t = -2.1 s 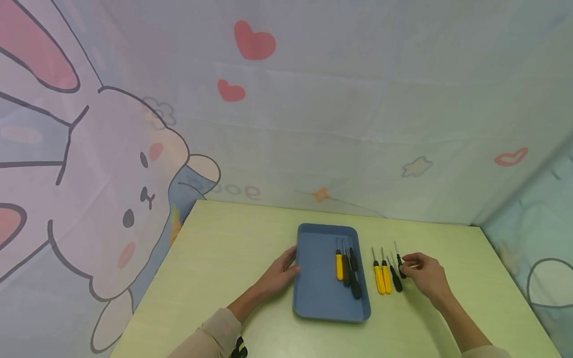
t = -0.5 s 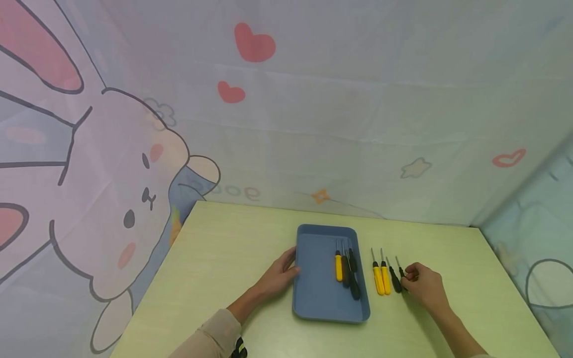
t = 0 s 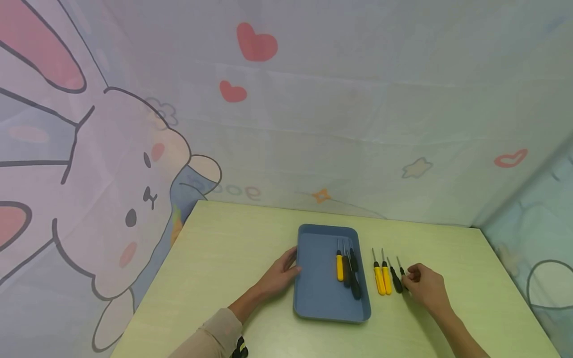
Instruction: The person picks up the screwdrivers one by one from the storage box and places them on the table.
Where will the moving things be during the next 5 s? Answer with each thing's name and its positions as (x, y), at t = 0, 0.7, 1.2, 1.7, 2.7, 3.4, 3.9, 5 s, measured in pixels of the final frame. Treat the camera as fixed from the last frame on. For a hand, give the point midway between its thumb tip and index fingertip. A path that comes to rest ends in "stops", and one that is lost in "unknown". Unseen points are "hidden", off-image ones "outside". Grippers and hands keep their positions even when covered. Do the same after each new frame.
blue plastic tray: (331, 274) (331, 274) (331, 274) (331, 274) (330, 274) (327, 271) (320, 269) (320, 270)
left hand: (296, 251) (296, 251) (296, 251) (296, 251) (297, 252) (294, 248) (288, 247) (306, 232)
right hand: (397, 270) (385, 259) (367, 254) (355, 252) (354, 255) (352, 252) (347, 252) (346, 253)

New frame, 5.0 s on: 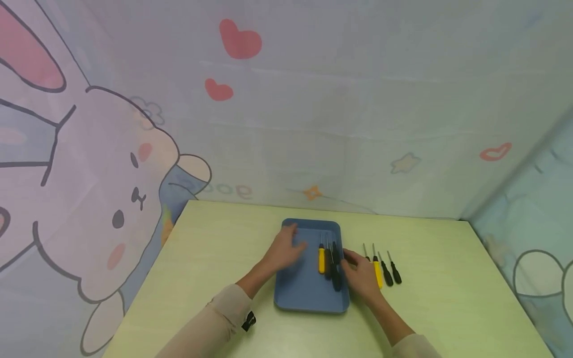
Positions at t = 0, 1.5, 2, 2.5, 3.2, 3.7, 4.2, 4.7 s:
left hand: (297, 230) (316, 250) (318, 252) (318, 254) (318, 253) (318, 249) (317, 244) (317, 238)

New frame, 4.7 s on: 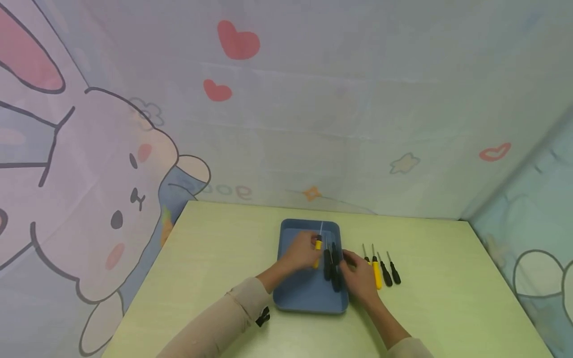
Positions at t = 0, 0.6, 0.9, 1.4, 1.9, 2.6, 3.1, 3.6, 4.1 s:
yellow-handled screwdriver: (318, 249) (313, 248) (307, 248) (300, 245) (292, 240) (284, 238) (275, 238) (269, 243) (266, 246)
left hand: (316, 239) (312, 237) (306, 237) (298, 235) (291, 230) (283, 230) (276, 231) (269, 235) (265, 239)

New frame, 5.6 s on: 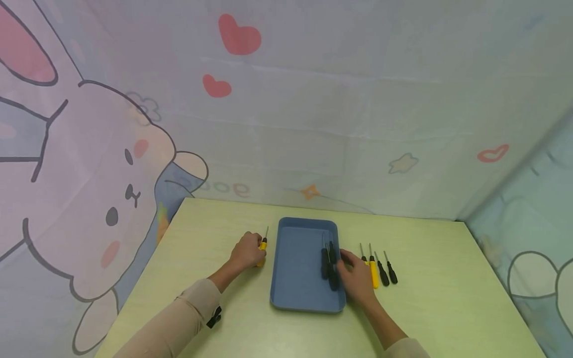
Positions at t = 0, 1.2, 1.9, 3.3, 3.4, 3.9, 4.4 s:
left hand: (261, 244) (265, 229) (277, 228) (303, 241) (304, 241) (310, 243) (315, 248)

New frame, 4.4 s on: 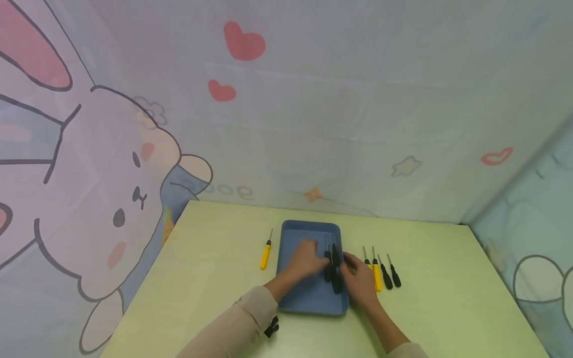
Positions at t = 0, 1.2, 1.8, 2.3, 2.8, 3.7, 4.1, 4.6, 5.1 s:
black-handled screwdriver: (328, 261) (328, 259) (328, 260) (327, 259) (325, 259) (324, 258) (319, 254) (314, 251) (308, 250)
left hand: (318, 250) (325, 256) (324, 256) (324, 254) (324, 254) (322, 252) (317, 249) (313, 245) (308, 243)

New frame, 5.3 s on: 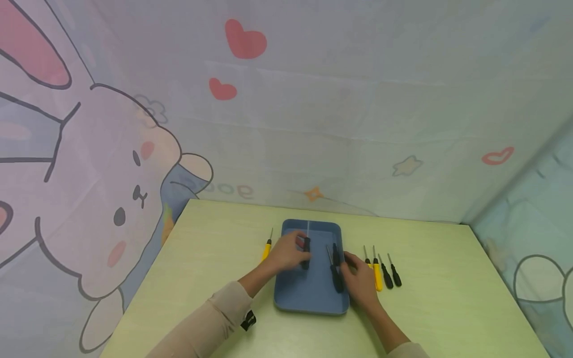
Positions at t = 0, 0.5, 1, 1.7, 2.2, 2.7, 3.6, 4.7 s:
black-handled screwdriver: (306, 249) (299, 245) (294, 244) (287, 241) (280, 240) (275, 241) (262, 243) (256, 247)
left hand: (306, 242) (299, 239) (295, 238) (287, 235) (282, 235) (277, 235) (263, 237) (258, 242)

